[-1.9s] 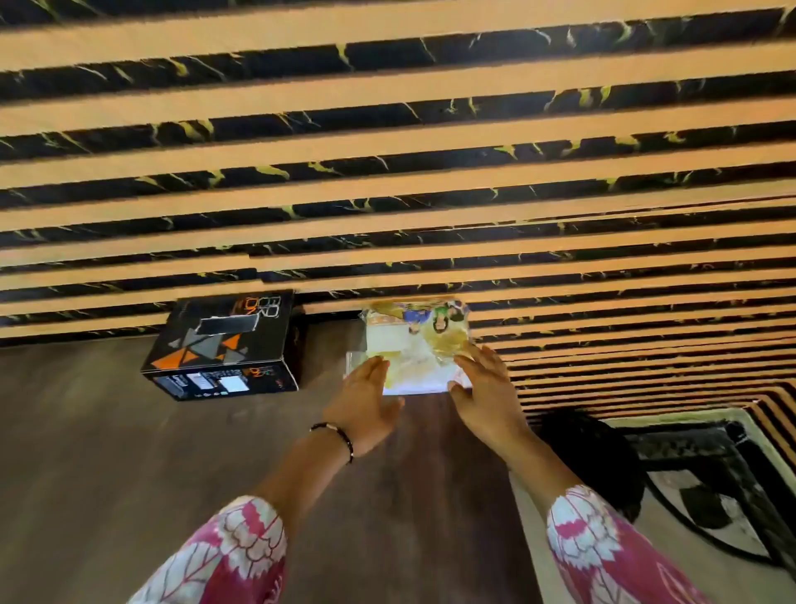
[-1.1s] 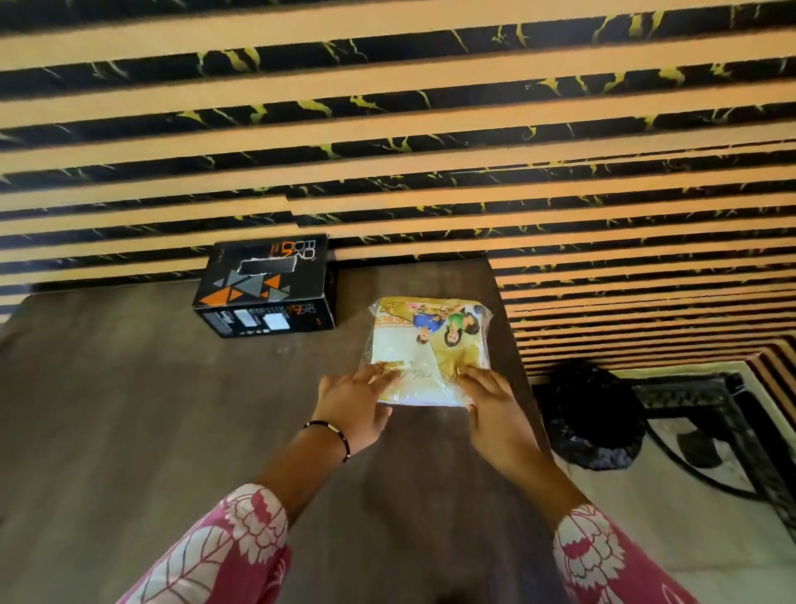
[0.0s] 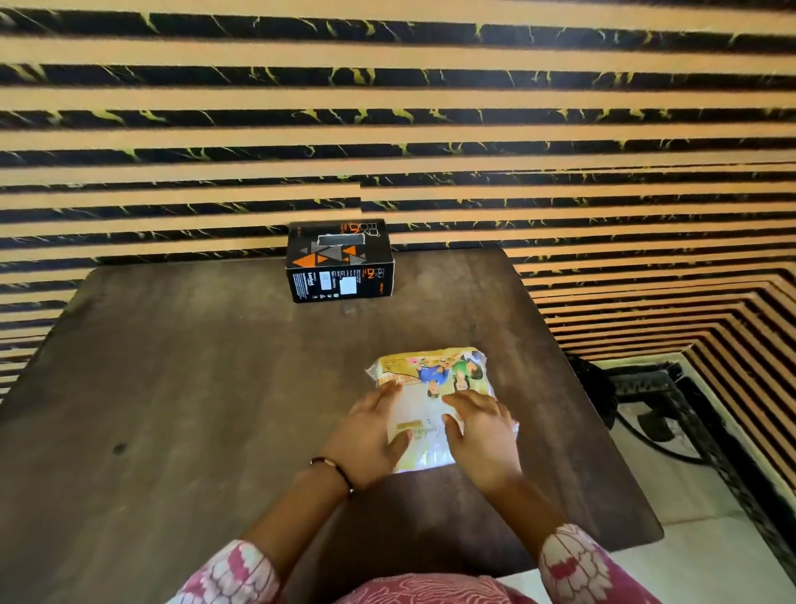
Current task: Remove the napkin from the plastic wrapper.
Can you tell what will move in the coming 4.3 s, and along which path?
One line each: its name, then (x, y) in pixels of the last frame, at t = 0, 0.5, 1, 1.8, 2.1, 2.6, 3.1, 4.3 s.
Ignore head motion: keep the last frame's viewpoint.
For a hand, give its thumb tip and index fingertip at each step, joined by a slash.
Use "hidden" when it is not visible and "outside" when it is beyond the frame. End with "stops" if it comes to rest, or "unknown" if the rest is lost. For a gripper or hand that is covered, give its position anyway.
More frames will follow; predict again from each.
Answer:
clear plastic wrapper with yellow print: (433, 401) (438, 392) (425, 362) (429, 381) (431, 380) (437, 382) (442, 386) (438, 379)
white napkin stack with orange border: (434, 410) (441, 405) (425, 368) (427, 373) (428, 372) (433, 377) (439, 385) (441, 385)
left hand: (414, 431)/(398, 377) (436, 464)/(423, 382) (443, 429)/(420, 365) (438, 478)/(445, 452) (431, 413)/(432, 420) (439, 403)/(436, 407) (448, 402)/(445, 406) (424, 395)/(410, 374)
right hand: (446, 412)/(442, 393) (445, 399)/(441, 405) (461, 402)/(460, 405) (478, 497)/(473, 500) (515, 562)/(476, 513) (529, 571)/(491, 513) (485, 458)/(474, 441) (452, 393)/(455, 377)

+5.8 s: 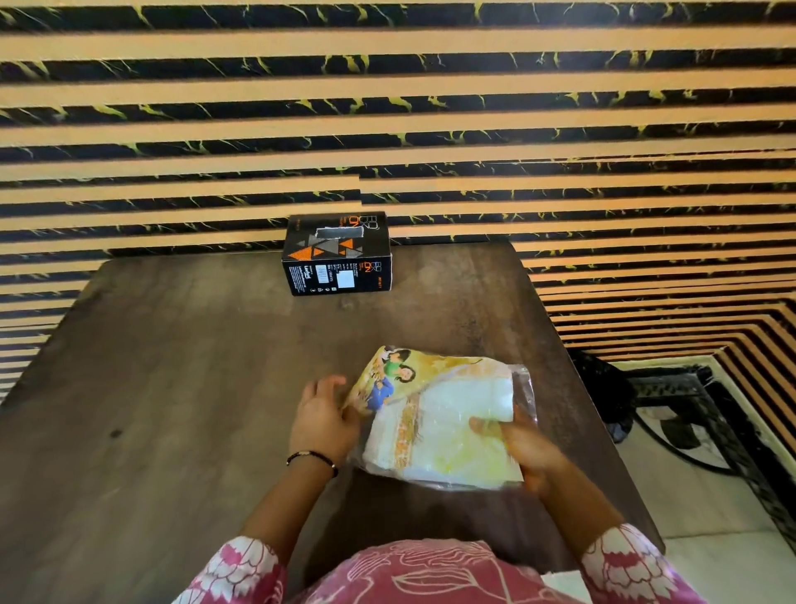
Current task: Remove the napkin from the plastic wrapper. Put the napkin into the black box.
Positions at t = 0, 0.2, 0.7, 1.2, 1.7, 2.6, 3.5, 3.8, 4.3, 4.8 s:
clear plastic wrapper with yellow print: (429, 415) (430, 430) (420, 436) (404, 435) (405, 395) (347, 386) (251, 414) (147, 418) (89, 424) (69, 430)
white napkin stack with orange border: (445, 426) (440, 439) (431, 443) (463, 435) (531, 378) (529, 386) stops
left hand: (353, 405)/(345, 386) (411, 389)/(402, 359) (401, 403)/(387, 369) (377, 414)/(358, 376) (402, 427)/(387, 383) (355, 421)/(328, 393) (226, 471)/(223, 427) (117, 469)/(112, 433) (98, 455)/(81, 435) (172, 376)/(143, 347)
right hand: (466, 427)/(460, 405) (451, 433)/(464, 400) (429, 414)/(443, 397) (479, 414)/(487, 384) (555, 379)/(553, 371) (516, 469)/(501, 460) (268, 486)/(253, 436) (168, 474)/(147, 437) (163, 420)/(146, 397) (283, 370)/(282, 346)

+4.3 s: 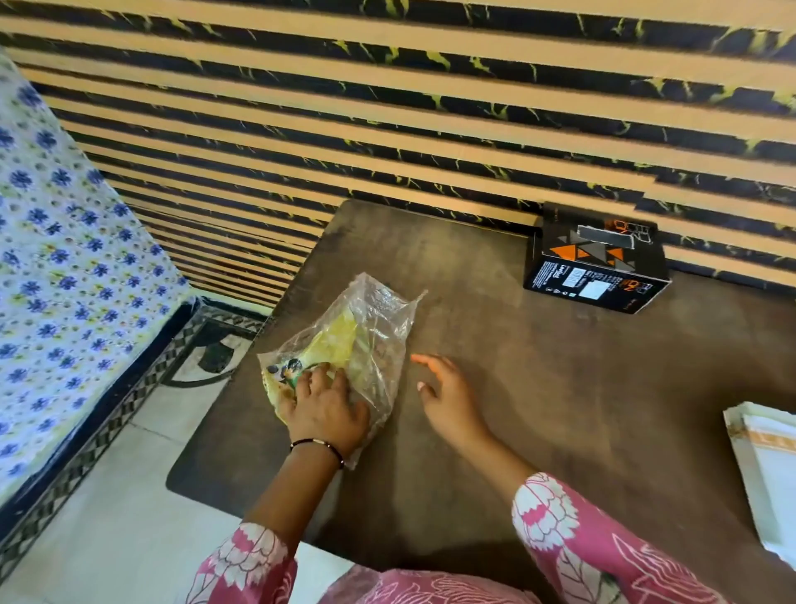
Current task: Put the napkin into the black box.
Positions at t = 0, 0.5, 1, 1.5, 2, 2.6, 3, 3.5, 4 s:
black box with orange triangles: (596, 258) (596, 258) (596, 258) (601, 288) (597, 384) (592, 399) (576, 412) (577, 410) (585, 412)
left hand: (361, 394)/(341, 368) (467, 356)/(431, 313) (572, 286)/(547, 245) (558, 328)/(538, 284) (531, 452)/(523, 392) (620, 402)/(618, 358) (606, 420)/(597, 369) stops
right hand: (421, 385)/(407, 356) (544, 378)/(543, 350) (651, 301)/(683, 276) (643, 342)/(673, 314) (658, 483)/(678, 443) (680, 426)/(676, 402) (655, 439)/(652, 413) (653, 424)/(648, 411) (659, 423)/(674, 342)

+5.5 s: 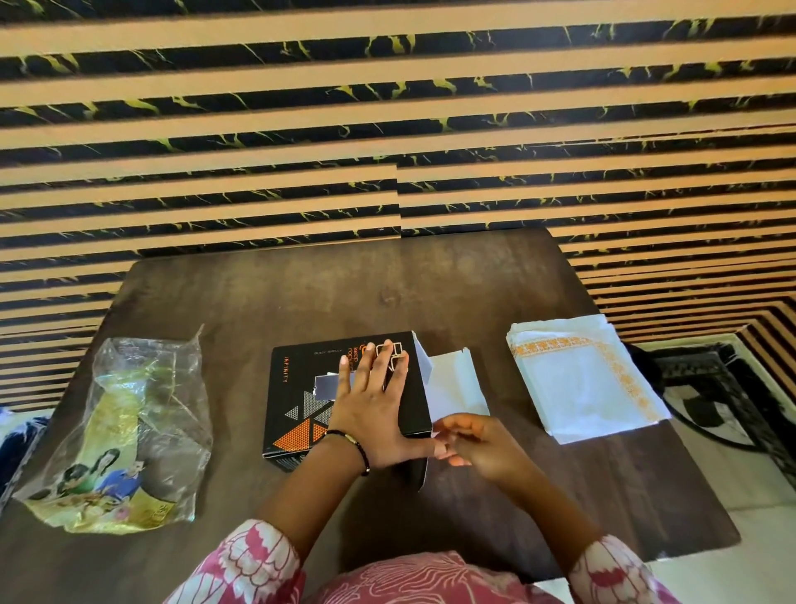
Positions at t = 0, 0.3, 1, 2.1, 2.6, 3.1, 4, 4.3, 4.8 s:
white napkin stack with orange border: (586, 377) (586, 377) (586, 377) (586, 377) (586, 377) (589, 373) (589, 400) (608, 404) (634, 370)
left hand: (446, 444)/(403, 345) (440, 439)/(403, 345) (435, 443)/(396, 350) (478, 371)/(443, 312) (553, 321)/(528, 300) (557, 340)/(535, 335) (579, 380)/(553, 359) (588, 376)/(568, 363) (631, 346)/(596, 332)
right hand: (447, 438)/(429, 433) (426, 394)/(414, 375) (420, 332)/(416, 320) (529, 403)/(552, 347) (574, 390)/(552, 355) (568, 412)/(556, 366) (596, 409)/(593, 398) (621, 409)/(621, 389) (658, 392)/(632, 391)

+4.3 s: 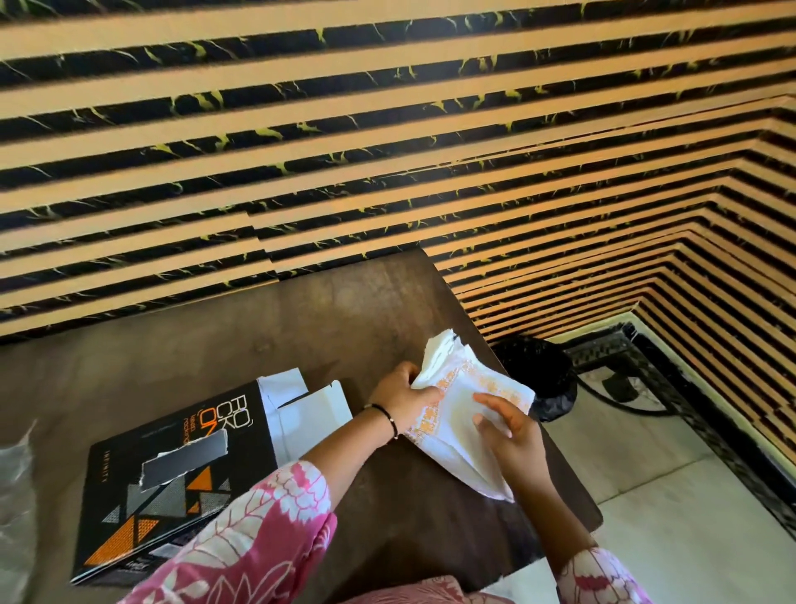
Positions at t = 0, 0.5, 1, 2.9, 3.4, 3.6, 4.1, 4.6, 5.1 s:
white napkin stack with orange border: (469, 413) (466, 379) (425, 400) (363, 446) (350, 451) (347, 468) (346, 449) (344, 449) (345, 463)
black box with orange triangles: (178, 476) (178, 476) (178, 476) (187, 492) stops
left hand: (441, 391)/(426, 381) (436, 360)/(415, 351) (369, 380)/(385, 387) (296, 483)/(252, 410) (284, 472)/(251, 406) (287, 469)/(254, 409) (289, 472)/(254, 407) (286, 473)/(254, 409) (286, 464)/(253, 405)
right hand: (474, 417)/(470, 398) (489, 396)/(467, 400) (448, 406)/(429, 378) (380, 427)/(375, 399) (366, 449)/(362, 402) (363, 462)/(344, 413) (356, 431)/(346, 392) (356, 395)/(362, 396) (364, 445)/(337, 402)

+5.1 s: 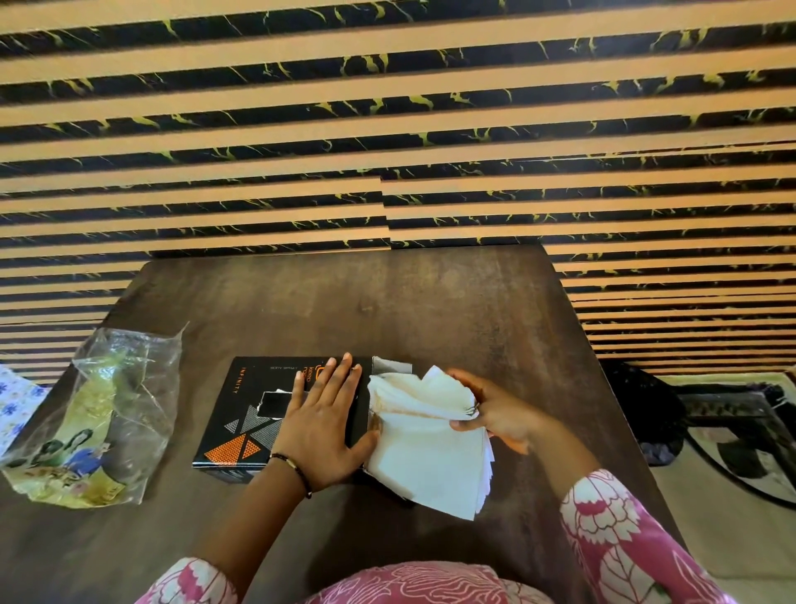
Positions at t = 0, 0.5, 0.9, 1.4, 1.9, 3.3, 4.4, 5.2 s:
white napkin stack with orange border: (428, 438) (423, 429) (416, 426) (412, 423) (424, 429) (426, 430) (410, 419) (401, 417)
left hand: (377, 421)/(357, 358) (375, 427)/(356, 360) (375, 427)/(357, 358) (375, 424)/(357, 359) (401, 432)/(379, 362) (393, 429)/(379, 363) stops
right hand: (451, 428)/(433, 378) (443, 384)/(455, 371) (433, 370)/(439, 377) (437, 454)/(429, 440) (448, 358)/(440, 368) (448, 434)/(448, 420) (422, 400)/(432, 387) (402, 415)/(402, 411)

